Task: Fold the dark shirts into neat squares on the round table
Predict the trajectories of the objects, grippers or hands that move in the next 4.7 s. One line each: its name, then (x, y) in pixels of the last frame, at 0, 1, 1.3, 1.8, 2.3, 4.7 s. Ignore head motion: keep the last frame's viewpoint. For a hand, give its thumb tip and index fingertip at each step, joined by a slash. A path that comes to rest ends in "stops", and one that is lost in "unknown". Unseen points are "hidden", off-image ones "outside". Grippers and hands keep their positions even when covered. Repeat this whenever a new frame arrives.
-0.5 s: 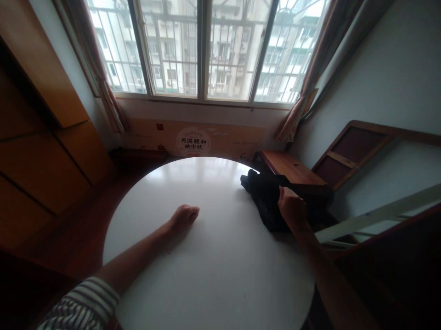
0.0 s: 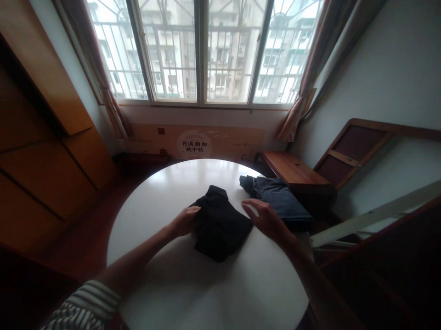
black shirt: (220, 223) (147, 193) (147, 193) (147, 193) (147, 193) hidden
dark gray shirt: (279, 199) (218, 211) (188, 177) (187, 191) (188, 195) hidden
navy blue shirt: hidden (273, 203) (273, 203) (268, 198) (199, 155) hidden
black polo shirt: hidden hidden hidden hidden (275, 202) (176, 190)
left hand: (204, 218)/(202, 221) (205, 223)/(210, 204) (166, 168)/(173, 168) (203, 201)/(206, 185) (169, 154)/(181, 160) (163, 175)/(171, 178)
right hand: (244, 207)/(241, 206) (229, 209)/(224, 214) (263, 200)/(270, 194) (265, 192)/(261, 198) (258, 200)/(260, 200) unknown

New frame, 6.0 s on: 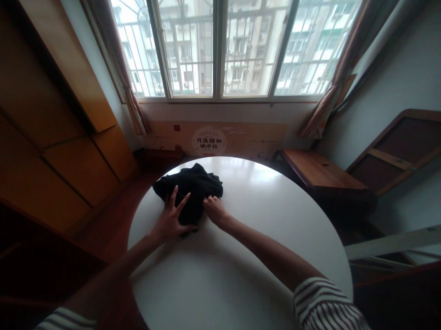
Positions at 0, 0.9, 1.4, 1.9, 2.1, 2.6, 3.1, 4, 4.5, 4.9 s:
black polo shirt: (189, 191) (178, 170) (179, 172) (179, 172) (179, 172) (179, 172) (179, 172) (179, 172) (180, 172) (216, 151)
left hand: (195, 225)/(190, 193) (194, 187)/(185, 171) (212, 208)/(208, 212) (212, 211)/(213, 208) (216, 220)/(218, 198) (218, 237)/(219, 205) (218, 237)/(219, 205) (215, 215)/(215, 212) (186, 171)/(183, 170) (209, 135)/(210, 139)
right hand: (208, 205)/(203, 204) (188, 188)/(188, 178) (235, 212)/(235, 220) (250, 212)/(248, 209) (241, 223)/(240, 204) (235, 234)/(238, 206) (235, 236)/(238, 207) (241, 220)/(238, 214) (249, 212)/(247, 216) (251, 211)/(252, 198)

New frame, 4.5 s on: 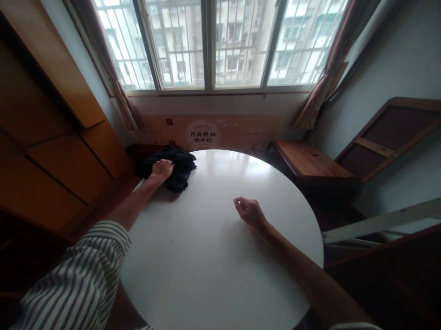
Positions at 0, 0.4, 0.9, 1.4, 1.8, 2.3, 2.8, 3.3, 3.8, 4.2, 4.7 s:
black polo shirt: (167, 165) (195, 142) (232, 204) (235, 204) (233, 203) (228, 194) (203, 202) (204, 204) (214, 225) (214, 225) (223, 176)
left hand: (174, 165)/(171, 164) (187, 126)/(190, 130) (210, 192)/(205, 186) (230, 197)/(229, 188) (217, 186)/(221, 178) (189, 154)/(188, 150) (190, 146)/(190, 150) (190, 173)/(190, 168) unknown
right hand: (235, 201)/(233, 205) (235, 199)/(237, 187) (253, 188)/(250, 191) (267, 188)/(265, 181) (239, 199)/(240, 196) (268, 182)/(262, 188) (235, 197)/(237, 181) (215, 189)/(210, 190) (231, 183)/(226, 180) (237, 191)/(236, 175) (249, 157)/(251, 154)

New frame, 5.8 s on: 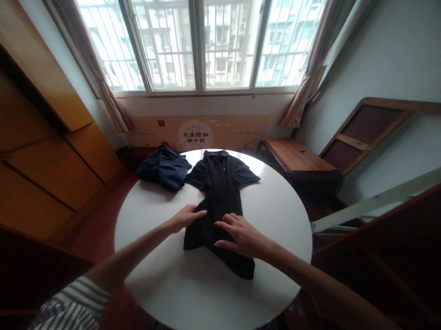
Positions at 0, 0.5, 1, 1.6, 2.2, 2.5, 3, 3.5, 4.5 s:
black polo shirt: (220, 209) (220, 229) (221, 226) (231, 208) (233, 206) (227, 206) (228, 234) (228, 220) (230, 204)
left hand: (210, 213)/(208, 217) (189, 236)/(183, 245) (207, 192)/(210, 184) (201, 196)/(206, 195) (213, 214)/(223, 208) (181, 204)/(187, 202) (184, 195)/(195, 193) (219, 174)/(213, 168) (204, 255)/(212, 247)
right hand: (217, 246)/(214, 226) (251, 229)/(245, 224) (250, 188)/(248, 188) (265, 179)/(262, 178) (241, 242)/(236, 235) (251, 254)/(248, 255) (248, 210)/(246, 211) (223, 176)/(225, 169) (264, 257)/(250, 253)

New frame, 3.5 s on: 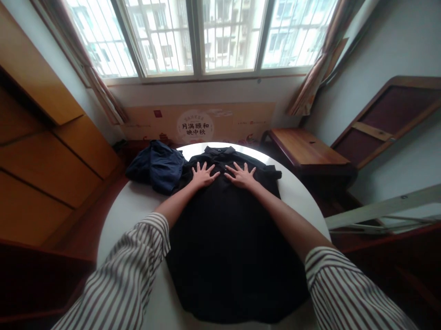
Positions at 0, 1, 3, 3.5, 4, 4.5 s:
black polo shirt: (231, 225) (232, 213) (238, 230) (238, 234) (233, 234) (235, 236)
left hand: (220, 173)/(214, 165) (201, 280)/(211, 268) (226, 179)/(222, 169) (208, 171)/(210, 166) (191, 168)/(188, 165) unknown
right hand: (225, 175)/(226, 166) (275, 285)/(257, 276) (276, 160)/(279, 154) (203, 255)/(196, 227) unknown

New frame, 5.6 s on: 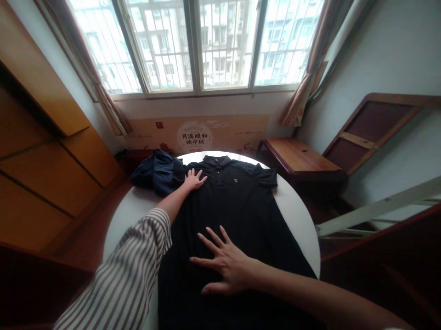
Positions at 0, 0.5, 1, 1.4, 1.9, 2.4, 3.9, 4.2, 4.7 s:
left hand: (206, 178)/(201, 171) (205, 178)/(200, 171) (205, 177)/(200, 171) (206, 177)/(201, 171) (204, 177)/(204, 173) outside/(187, 297) (183, 257)/(188, 251) (220, 202)/(220, 196) (221, 203)/(220, 194)

